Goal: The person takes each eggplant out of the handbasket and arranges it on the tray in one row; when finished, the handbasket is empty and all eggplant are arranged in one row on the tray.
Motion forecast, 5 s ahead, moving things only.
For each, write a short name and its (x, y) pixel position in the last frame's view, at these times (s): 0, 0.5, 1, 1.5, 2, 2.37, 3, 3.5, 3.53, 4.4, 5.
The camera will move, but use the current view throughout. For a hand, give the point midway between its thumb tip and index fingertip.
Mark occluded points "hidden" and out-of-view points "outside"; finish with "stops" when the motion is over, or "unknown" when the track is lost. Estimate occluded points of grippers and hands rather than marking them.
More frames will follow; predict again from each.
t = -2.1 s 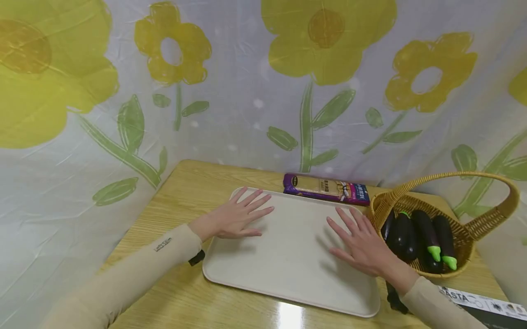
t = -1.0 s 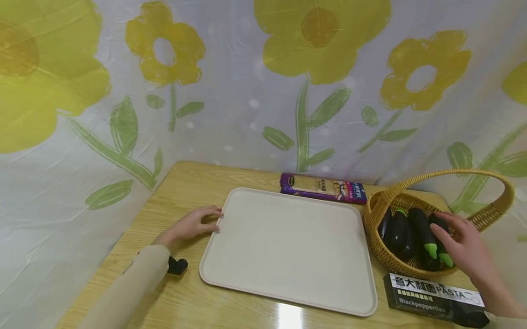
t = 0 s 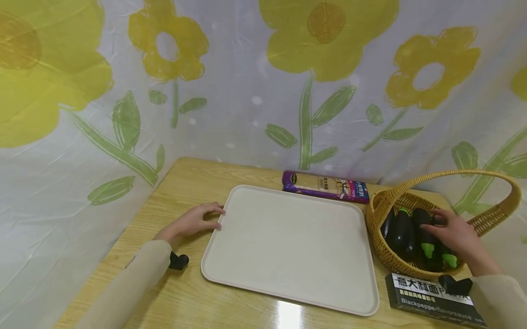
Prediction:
dark purple eggplant with green stem: (423, 230) (422, 229) (413, 226) (415, 224) (415, 228) (414, 234) (375, 242) (313, 228) (310, 227) (254, 215) (248, 219)
right hand: (416, 216) (413, 219) (400, 223) (401, 222) (404, 226) (406, 233) (371, 246) (305, 231) (301, 230) (245, 217) (239, 219)

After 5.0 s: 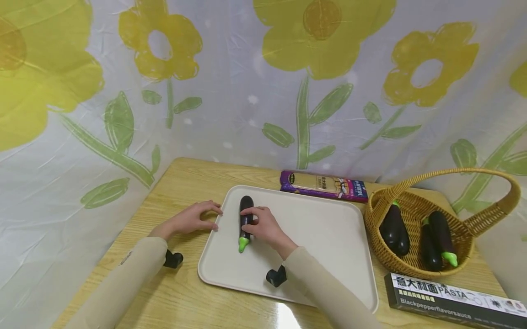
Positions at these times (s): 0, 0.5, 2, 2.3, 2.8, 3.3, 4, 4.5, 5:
right hand: (237, 220) (237, 219) (286, 236) (320, 244) (377, 228) (403, 205) (390, 206) (380, 213) (378, 215)

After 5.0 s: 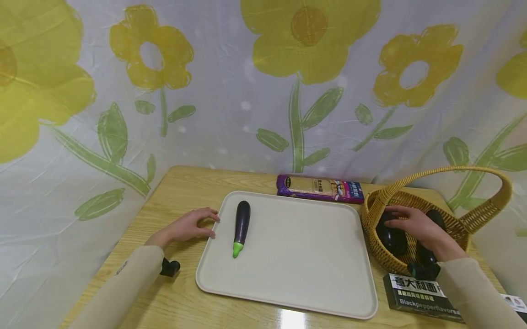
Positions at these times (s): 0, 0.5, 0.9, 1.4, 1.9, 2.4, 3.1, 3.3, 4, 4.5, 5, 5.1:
dark purple eggplant with green stem: (387, 228) (388, 228) (389, 228) (390, 228) (393, 227) (404, 230) (389, 245) (362, 239) (285, 239) (261, 232) (256, 233) (254, 233)
right hand: (375, 215) (373, 215) (376, 215) (379, 213) (384, 214) (396, 216) (381, 232) (355, 227) (275, 228) (251, 223) (247, 223) (247, 224)

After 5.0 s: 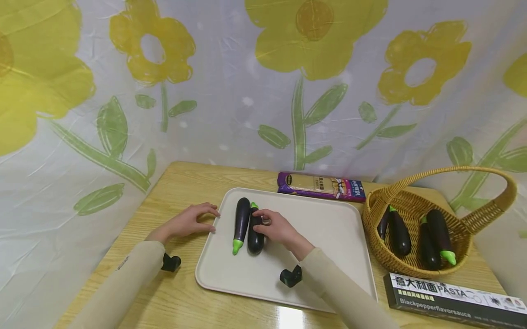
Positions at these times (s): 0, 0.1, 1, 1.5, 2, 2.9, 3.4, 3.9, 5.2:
right hand: (248, 221) (248, 221) (252, 223) (274, 238) (301, 247) (357, 232) (403, 203) (395, 201) (386, 216)

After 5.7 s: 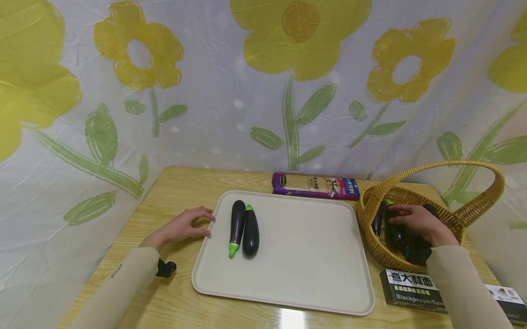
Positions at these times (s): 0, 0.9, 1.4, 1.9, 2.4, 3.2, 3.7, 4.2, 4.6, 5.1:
dark purple eggplant with green stem: (395, 228) (402, 221) (408, 238) (388, 239) (347, 218) (283, 224) (269, 230) (265, 232) stops
right hand: (379, 214) (391, 207) (397, 220) (378, 222) (335, 202) (272, 210) (257, 218) (255, 221) (254, 222) (261, 223)

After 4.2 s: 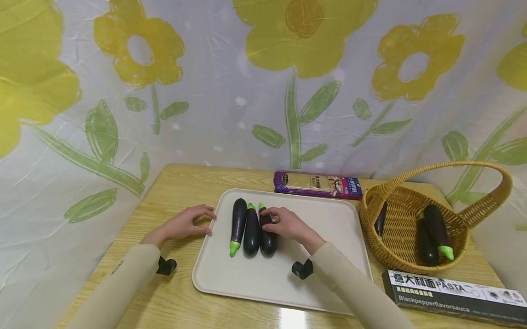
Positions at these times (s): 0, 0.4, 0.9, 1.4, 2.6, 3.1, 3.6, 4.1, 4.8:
right hand: (256, 220) (256, 220) (262, 222) (278, 235) (357, 224) (394, 200) (387, 195) (379, 199) (374, 203)

